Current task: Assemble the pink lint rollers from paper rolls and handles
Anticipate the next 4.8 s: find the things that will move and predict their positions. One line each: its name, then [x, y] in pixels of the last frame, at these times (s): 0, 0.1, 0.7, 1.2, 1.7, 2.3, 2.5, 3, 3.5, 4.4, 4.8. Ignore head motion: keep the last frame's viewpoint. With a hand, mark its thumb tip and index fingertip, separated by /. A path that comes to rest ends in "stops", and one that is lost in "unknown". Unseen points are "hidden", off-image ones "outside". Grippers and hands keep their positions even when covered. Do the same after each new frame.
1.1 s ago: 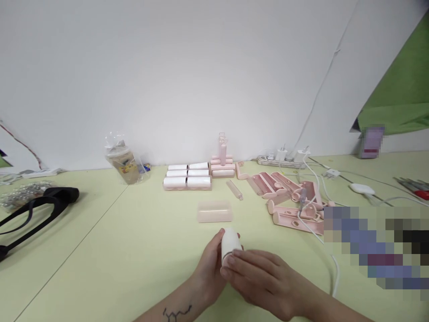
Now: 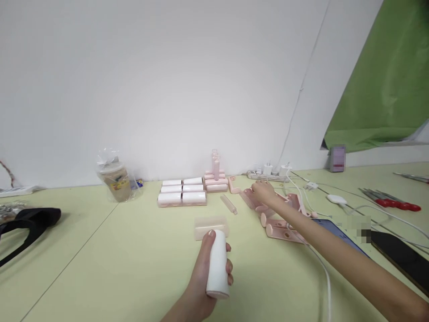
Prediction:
white paper roll: [218, 264] [217, 263] [220, 265] [220, 266] [225, 275] [228, 280] [228, 281] [232, 288] [233, 272] [229, 298] [224, 294]
pink roller housing: hidden hidden hidden [244, 183] [251, 293] [250, 293] [246, 300] [247, 300] [245, 279] [239, 307] [237, 306]
left hand: [212, 231]/[223, 242] [211, 231]/[222, 242] [212, 232]/[224, 243] [215, 235]/[224, 247] [220, 242]/[235, 262] [225, 245]/[239, 268] [226, 246]/[243, 271] [234, 246]/[254, 275] [256, 292]/[241, 251] outside/[233, 289] outside/[228, 291]
right hand: [246, 191]/[249, 191] [248, 192]/[251, 190] [238, 189]/[241, 186] [248, 174]/[242, 178] [254, 260]/[246, 259] [245, 253]/[249, 258] [246, 246]/[246, 258] [247, 249]/[245, 257] [247, 263]/[234, 244] [257, 294]/[253, 295] [245, 296]/[239, 306]

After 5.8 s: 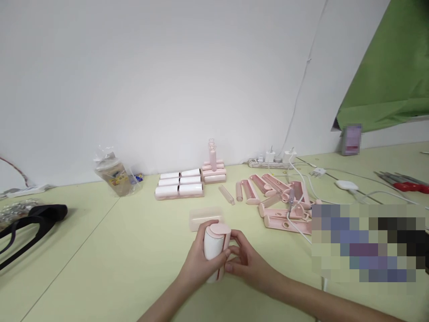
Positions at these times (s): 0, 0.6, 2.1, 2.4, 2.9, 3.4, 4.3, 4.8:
white paper roll: [213, 251] [233, 227] [234, 249] [234, 249] [236, 256] [238, 258] [233, 255] [234, 254]
pink roller housing: [225, 249] [234, 215] [233, 238] [234, 238] [237, 246] [238, 247] [233, 242] [233, 242]
translucent pink roller cover: [205, 217] [228, 242] [234, 254] [234, 253] [237, 263] [238, 263] [235, 260] [235, 260]
translucent pink handle tube: [227, 194] [227, 194] [236, 211] [237, 216] [229, 222] [242, 226] [230, 226] [231, 226]
left hand: [230, 250]/[219, 226] [216, 249]/[211, 222] [222, 261]/[218, 234] [223, 260]/[218, 234] [223, 264]/[221, 235] [224, 266]/[220, 236] [218, 262]/[217, 235] [218, 263]/[217, 236]
right hand: [225, 267]/[222, 242] [241, 222]/[235, 211] [231, 219]/[234, 213] [238, 226]/[232, 219] [237, 239]/[228, 231] [246, 246]/[244, 239] [295, 195]/[296, 194] [281, 189]/[285, 185]

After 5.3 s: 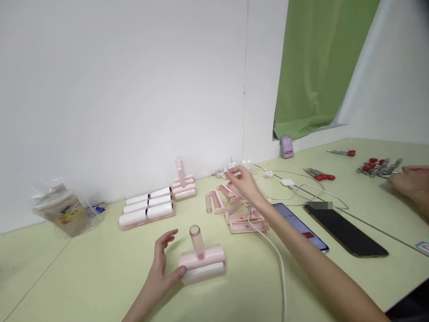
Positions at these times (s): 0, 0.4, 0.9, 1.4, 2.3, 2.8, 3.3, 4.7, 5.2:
white paper roll: [203, 270] [205, 272] [205, 270] [200, 272] [201, 272] [203, 272] [204, 272] [186, 202] [186, 202]
pink roller housing: [202, 258] [209, 259] [206, 260] [199, 263] [201, 262] [178, 266] [203, 264] [185, 196] [185, 196]
translucent pink roller cover: [204, 276] [205, 278] [205, 277] [201, 278] [202, 278] [205, 271] [204, 279] [185, 206] [185, 206]
translucent pink handle tube: [197, 241] [196, 237] [199, 244] [196, 248] [195, 247] [196, 248] [197, 249] [183, 185] [183, 185]
pink hanging loop cap: [227, 174] [198, 199] [191, 223] [193, 226] [192, 225] [191, 226] [194, 226] [180, 173] [180, 173]
white paper roll: [160, 210] [160, 210] [160, 210] [160, 210] [160, 210] [160, 210] [160, 210] [155, 213] [195, 249]
translucent pink roller cover: [160, 216] [160, 216] [160, 216] [160, 216] [160, 216] [160, 216] [160, 216] [154, 220] [184, 256]
left hand: [184, 263]/[175, 233] [207, 235]/[203, 238] [211, 234]/[204, 242] [194, 236]/[203, 248] [182, 225]/[205, 245] [200, 219]/[203, 232] [182, 221]/[208, 231] [153, 244]/[156, 246] [165, 245]/[168, 234]
right hand: [226, 175]/[227, 176] [196, 203]/[199, 199] [196, 233]/[188, 214] [196, 235]/[192, 230] [192, 227]/[193, 230] [195, 225]/[193, 233] [191, 232]/[190, 231] [156, 218]/[158, 211] [191, 243]/[187, 244]

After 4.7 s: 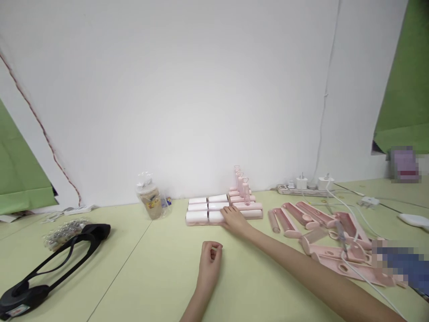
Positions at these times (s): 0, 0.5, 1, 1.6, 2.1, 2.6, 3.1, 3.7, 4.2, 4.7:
white paper roll: [217, 216] [274, 266] [287, 286] [295, 263] [293, 309] [271, 292] [276, 303] [277, 303] [283, 313] [265, 293]
translucent pink roller cover: [217, 222] [262, 270] [269, 291] [237, 257] [250, 260] [254, 261] stops
round pink end cap: hidden hidden hidden [280, 267] [278, 313] [281, 261] [277, 286] [277, 291] hidden hidden
round pink end cap: hidden hidden hidden [294, 287] hidden hidden hidden [319, 311] [292, 280] [276, 313]
left hand: [220, 245]/[221, 247] [239, 249]/[235, 240] [243, 253]/[239, 243] [233, 250]/[220, 231] [245, 270]/[234, 244] [273, 295]/[244, 249] [281, 314]/[261, 262] [279, 314]/[273, 279] [258, 272]/[279, 282] [255, 270]/[279, 287]
right hand: [217, 220]/[218, 214] [267, 258]/[258, 257] [272, 258]/[258, 283] [288, 247]/[276, 257] [280, 277]/[269, 306] [280, 263]/[270, 261] [291, 311]/[267, 286] [296, 303]/[279, 274] [297, 289]/[283, 277] outside

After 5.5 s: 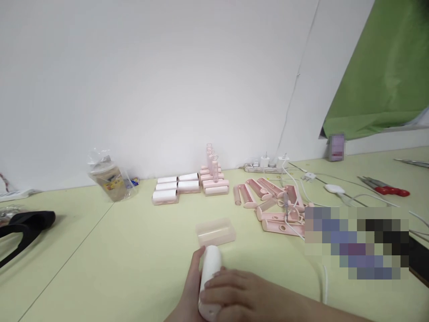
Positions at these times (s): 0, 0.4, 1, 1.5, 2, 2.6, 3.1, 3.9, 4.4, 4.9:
white paper roll: [211, 273] [206, 275] [203, 268] [197, 208] [208, 212] [222, 218] [221, 263] outside [216, 266] [219, 230]
round pink end cap: [210, 308] [204, 304] [203, 298] [202, 220] [212, 228] [225, 239] hidden hidden hidden hidden
pink roller housing: [283, 228] [283, 228] [275, 221] [258, 200] [239, 215] [235, 222] [236, 281] outside [232, 264] [219, 219]
left hand: [211, 245]/[217, 270] [203, 238]/[215, 260] [200, 236]/[210, 252] [190, 191]/[198, 195] unknown
right hand: [226, 315]/[216, 309] [256, 190]/[255, 195] [261, 229]/[267, 233] [247, 166]/[248, 176] [231, 181]/[232, 204] [227, 188]/[233, 211] [246, 251]/[237, 240] outside [242, 262]/[227, 254] [232, 219]/[224, 212]

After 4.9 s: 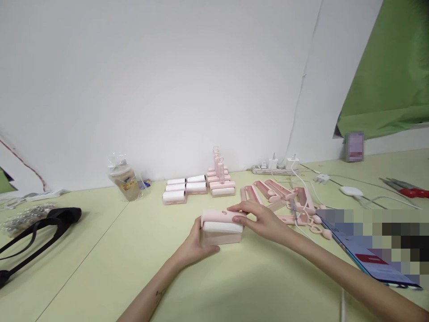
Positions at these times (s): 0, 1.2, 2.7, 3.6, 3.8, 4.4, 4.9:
white paper roll: [223, 227] [238, 255] [238, 256] [238, 255] [239, 256] [242, 260] [243, 266]
translucent pink roller cover: [222, 238] [238, 260] [240, 262] [240, 261] [240, 262] [245, 265] [246, 270]
pink roller housing: [223, 216] [237, 243] [237, 245] [237, 244] [237, 245] [237, 250] [235, 258]
translucent pink handle tube: [243, 194] [244, 196] [244, 231] [236, 232] [238, 236] [239, 238] [245, 242]
left hand: [217, 247]/[208, 217] [226, 264]/[217, 225] [229, 265]/[225, 237] [230, 266]/[225, 238] [229, 265]/[224, 238] [234, 271]/[222, 252] [235, 282]/[225, 259]
right hand: [235, 218]/[228, 211] [246, 191]/[248, 195] [249, 234]/[242, 233] [239, 238]/[237, 237] [237, 239]/[239, 235] [240, 236]/[242, 240] [221, 237]/[238, 236]

